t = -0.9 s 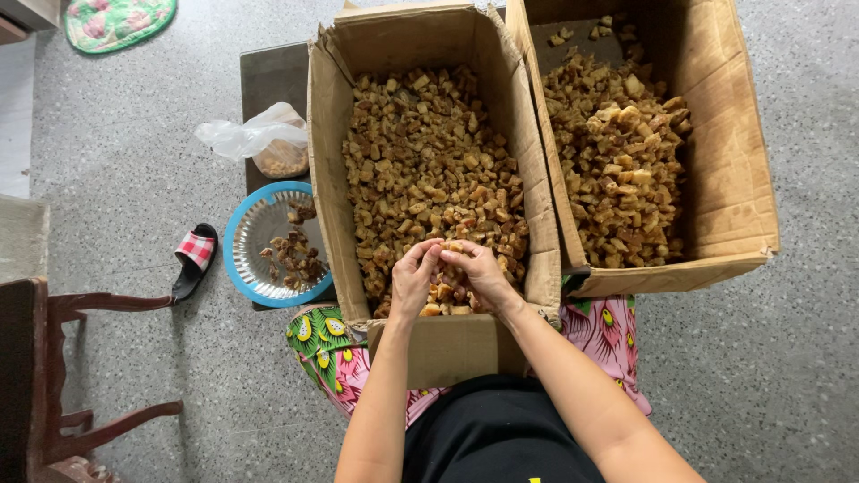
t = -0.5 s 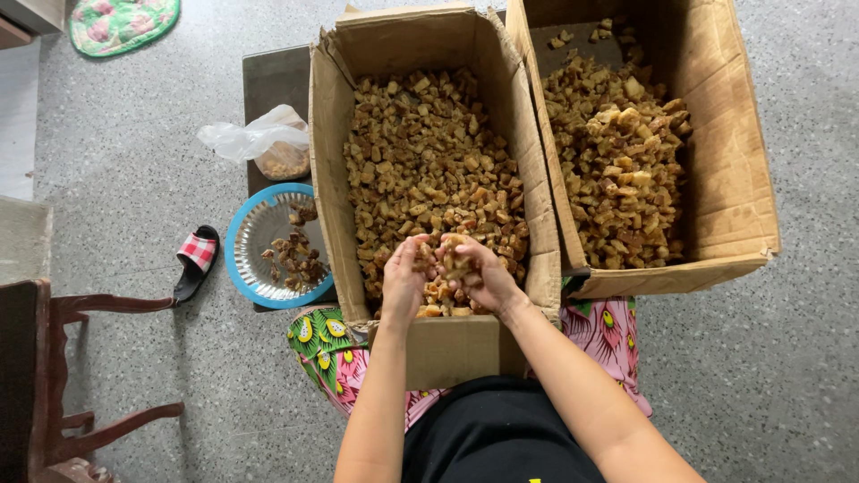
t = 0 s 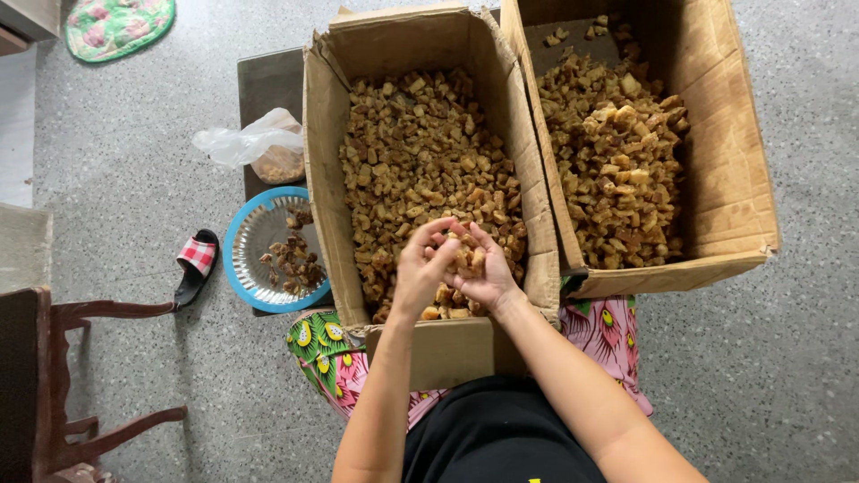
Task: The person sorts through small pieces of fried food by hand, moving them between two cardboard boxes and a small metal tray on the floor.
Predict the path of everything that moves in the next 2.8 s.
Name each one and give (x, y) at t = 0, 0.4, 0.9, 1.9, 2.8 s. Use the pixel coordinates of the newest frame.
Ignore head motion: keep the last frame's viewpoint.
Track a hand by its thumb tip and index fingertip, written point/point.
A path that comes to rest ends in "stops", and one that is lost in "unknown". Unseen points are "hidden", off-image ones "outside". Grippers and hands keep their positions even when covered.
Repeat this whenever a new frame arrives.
handful of golden fried pieces: (464, 256) (479, 245) (630, 193) hidden hidden
left hand: (452, 247)/(450, 226) (366, 252)/(361, 238) (386, 261)/(370, 233) (408, 252)/(404, 233) (402, 236)/(410, 227)
right hand: (475, 225)/(454, 226) (486, 210)/(468, 216) (630, 164)/(653, 150) (494, 239)/(498, 225) (465, 244)/(457, 229)

